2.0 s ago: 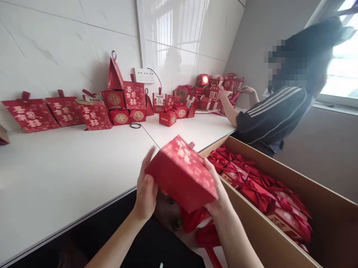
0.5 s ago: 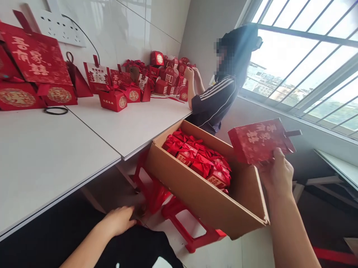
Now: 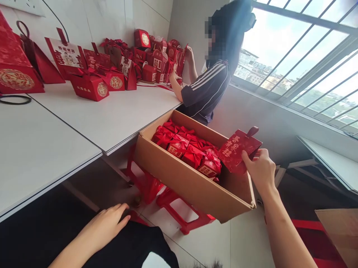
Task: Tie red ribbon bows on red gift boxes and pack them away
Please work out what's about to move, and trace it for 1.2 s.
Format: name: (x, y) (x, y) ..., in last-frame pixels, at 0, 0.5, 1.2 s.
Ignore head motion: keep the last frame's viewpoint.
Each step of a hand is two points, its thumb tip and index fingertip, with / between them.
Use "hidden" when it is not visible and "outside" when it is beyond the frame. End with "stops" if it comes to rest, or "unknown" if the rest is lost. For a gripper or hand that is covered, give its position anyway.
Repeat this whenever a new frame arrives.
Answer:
red gift pouch with gold characters and loop handle: (239, 152) (240, 154) (235, 172)
right hand: (242, 151)/(251, 153) (243, 154)/(253, 157) (234, 172)/(245, 178)

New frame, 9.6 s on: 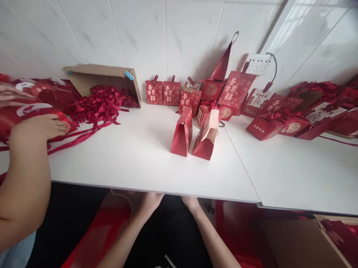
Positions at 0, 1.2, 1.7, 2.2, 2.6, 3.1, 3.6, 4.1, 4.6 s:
small red strap with gold clasp: hidden (175, 201) hidden hidden hidden (178, 201) (178, 207) (181, 208) (177, 208)
left hand: (170, 187)/(167, 182) (178, 201)/(176, 196) (178, 199)/(180, 197) (178, 197)/(178, 196) (177, 197)/(177, 194) (173, 199)/(175, 201) (170, 198)/(173, 202) (174, 205)/(175, 213) (171, 200)/(176, 204)
right hand: (177, 182)/(173, 178) (179, 198)/(177, 204) (183, 195)/(179, 200) (182, 197)/(180, 200) (178, 194)/(176, 197) (181, 199)/(179, 204) (183, 201)/(180, 208) (185, 201)/(184, 208) (184, 208)/(183, 210)

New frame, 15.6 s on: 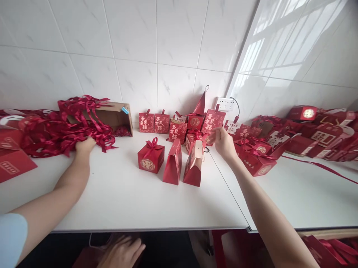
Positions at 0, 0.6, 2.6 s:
red and cream tapered gift pouch: (194, 165) (194, 178) hidden
left hand: (121, 197)/(124, 180) (174, 156)/(167, 146) (189, 182)/(196, 173)
right hand: (215, 131)/(210, 133) (201, 165)/(205, 152) (255, 142)/(262, 142)

